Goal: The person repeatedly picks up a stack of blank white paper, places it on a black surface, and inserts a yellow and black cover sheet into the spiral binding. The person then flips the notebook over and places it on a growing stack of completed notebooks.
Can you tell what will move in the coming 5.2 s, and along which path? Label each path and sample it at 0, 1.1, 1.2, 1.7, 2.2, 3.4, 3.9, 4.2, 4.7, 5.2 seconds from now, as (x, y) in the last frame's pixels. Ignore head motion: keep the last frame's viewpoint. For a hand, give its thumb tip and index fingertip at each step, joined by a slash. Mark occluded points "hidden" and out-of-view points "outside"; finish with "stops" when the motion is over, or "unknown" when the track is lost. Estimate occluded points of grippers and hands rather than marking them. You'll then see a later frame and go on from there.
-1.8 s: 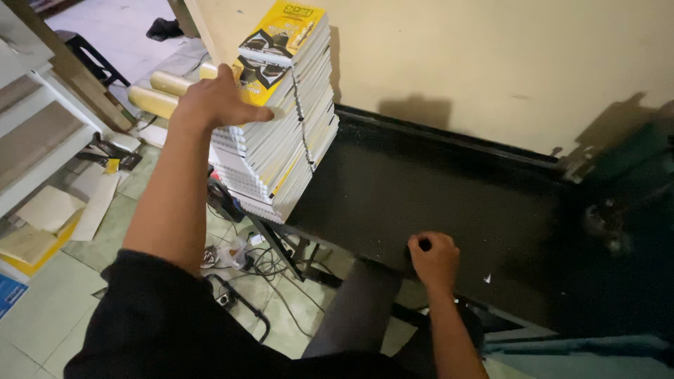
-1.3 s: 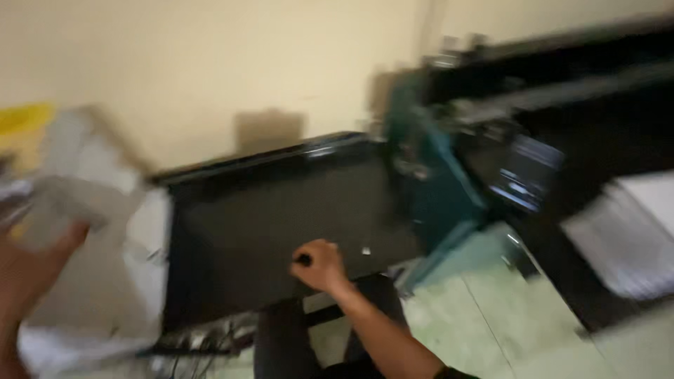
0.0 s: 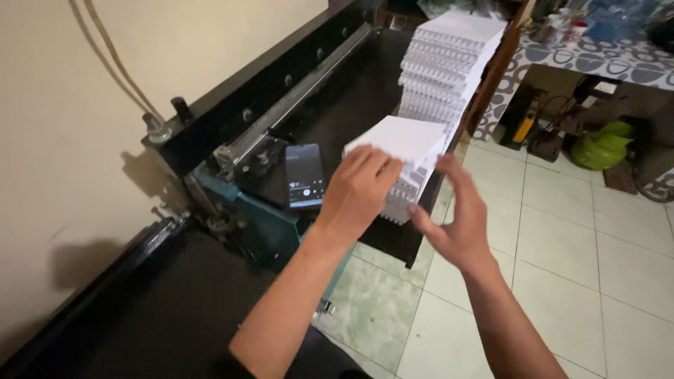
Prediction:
spiral notebook with yellow cover and white pages: (398, 149) outside outside outside outside outside (190, 371) (172, 366) (128, 339) (127, 334)
left hand: (390, 174)/(400, 174) outside outside outside outside outside outside outside (140, 373)/(116, 364) (138, 372)/(112, 362)
right hand: (407, 211)/(437, 169) outside outside outside outside outside/(215, 377) outside/(202, 352) outside/(177, 350) (147, 367)/(128, 351) (149, 357)/(132, 328)

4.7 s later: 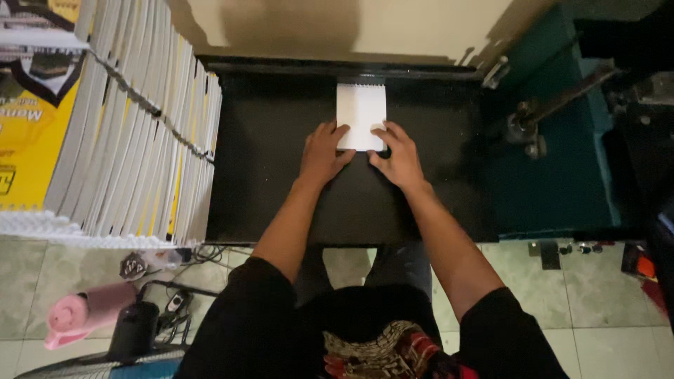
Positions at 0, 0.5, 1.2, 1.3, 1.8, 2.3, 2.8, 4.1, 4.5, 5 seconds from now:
spiral notebook with yellow cover and white pages: (361, 118) (362, 113) (363, 113) (364, 114) (362, 115) (362, 136) (378, 205) (416, 240) (423, 250) (414, 230)
left hand: (360, 153)/(354, 130) (358, 151)/(353, 125) (357, 151)/(350, 126) (356, 151)/(351, 126) (359, 151)/(347, 120) (360, 170)/(336, 141) (351, 252)/(344, 219) (350, 288)/(375, 275) (351, 289)/(376, 284) (340, 255)/(357, 260)
right hand: (366, 155)/(369, 131) (370, 149)/(384, 119) (373, 152)/(388, 123) (373, 153)/(389, 123) (371, 156)/(390, 127) (369, 181)/(394, 146) (362, 237)/(391, 186) (398, 298)/(453, 184) (401, 290)/(465, 189) (396, 284)/(447, 199)

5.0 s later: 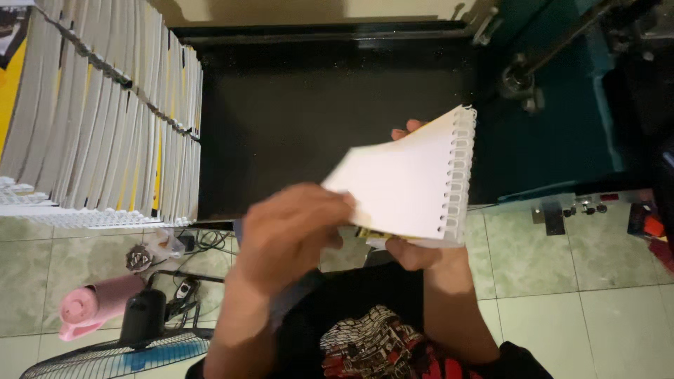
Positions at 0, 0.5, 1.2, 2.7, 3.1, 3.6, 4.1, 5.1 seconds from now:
spiral notebook with yellow cover and white pages: (409, 184) (419, 152) (354, 180) (379, 165) (331, 170) (353, 247) (199, 148) outside
left hand: (332, 215)/(351, 219) (400, 217)/(404, 165) (359, 166)/(354, 145) (371, 165)/(365, 148) (308, 150)/(305, 149) (318, 294)/(366, 241) (247, 243)/(185, 119) (69, 112)/outside
right hand: (393, 242)/(442, 150) (390, 251)/(390, 161) (400, 203)/(415, 162) (383, 165)/(391, 147) (352, 181)/(355, 160) (370, 233)/(351, 216) (376, 166)/(359, 160) (375, 165)/(364, 161)

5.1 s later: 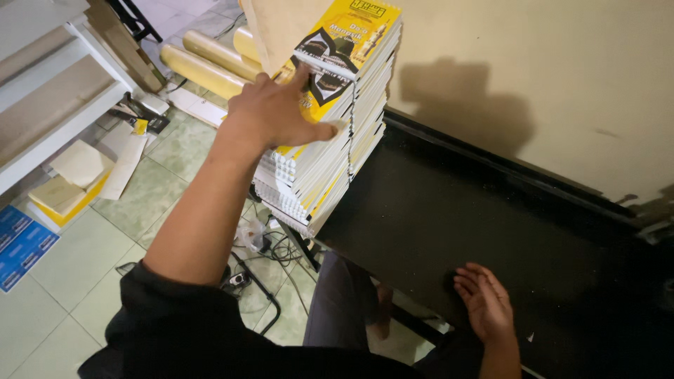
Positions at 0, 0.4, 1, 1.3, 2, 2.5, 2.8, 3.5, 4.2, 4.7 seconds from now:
spiral notebook with yellow cover and white pages: hidden hidden outside outside outside hidden outside (454, 330) (441, 326) (430, 323)
right hand: (480, 279)/(470, 270) (469, 284)/(460, 275) outside outside outside unknown

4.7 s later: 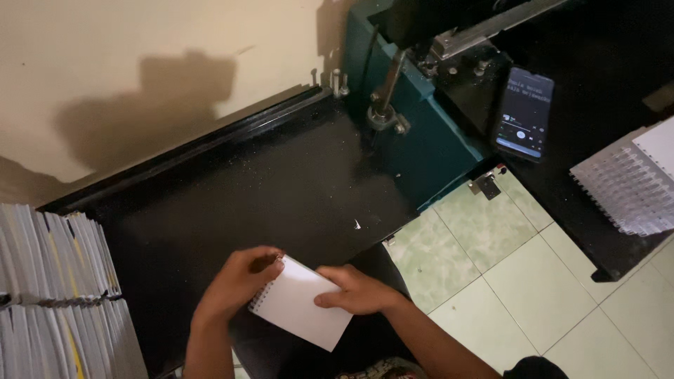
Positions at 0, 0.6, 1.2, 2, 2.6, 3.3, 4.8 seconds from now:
spiral notebook with yellow cover and white pages: (303, 303) (302, 311) (309, 307) (276, 230) (239, 179) (239, 178) (286, 200)
left hand: (283, 269)/(290, 265) (284, 269)/(286, 280) (275, 318)/(267, 317) (276, 275)/(243, 247) (255, 220)/(239, 195) (252, 214)/(233, 186) (287, 239)/(262, 198)
right hand: (318, 305)/(315, 297) (314, 313)/(317, 308) (320, 309)/(319, 304) (284, 249)/(301, 210) (268, 212)/(259, 193) (266, 208)/(263, 165) (305, 222)/(294, 185)

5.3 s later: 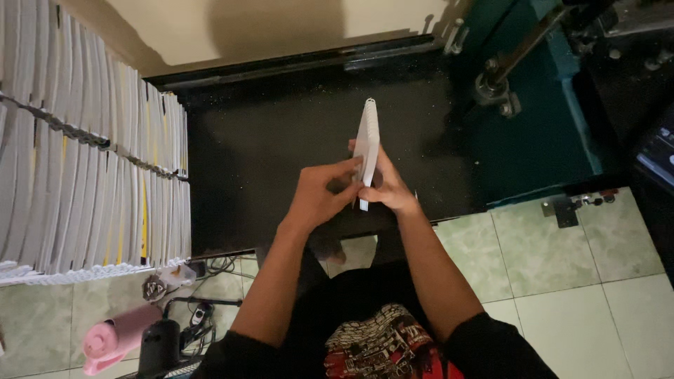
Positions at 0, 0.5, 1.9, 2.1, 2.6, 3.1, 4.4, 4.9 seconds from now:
spiral notebook with yellow cover and white pages: (366, 153) (365, 156) (362, 159) (364, 163) (375, 176) (366, 175) (315, 192) (320, 176)
left hand: (360, 191)/(364, 165) (363, 197)/(360, 163) (352, 186)/(359, 159) (354, 189)/(359, 155) (362, 220)/(368, 166) (318, 188)/(323, 158) (327, 188)/(311, 148) (317, 186)/(305, 163)
right hand: (359, 204)/(359, 146) (355, 210)/(352, 156) (348, 208)/(355, 154) (345, 213)/(353, 161) (357, 244)/(363, 190) (363, 233)/(376, 150) (326, 193)/(326, 163) (332, 180)/(337, 161)

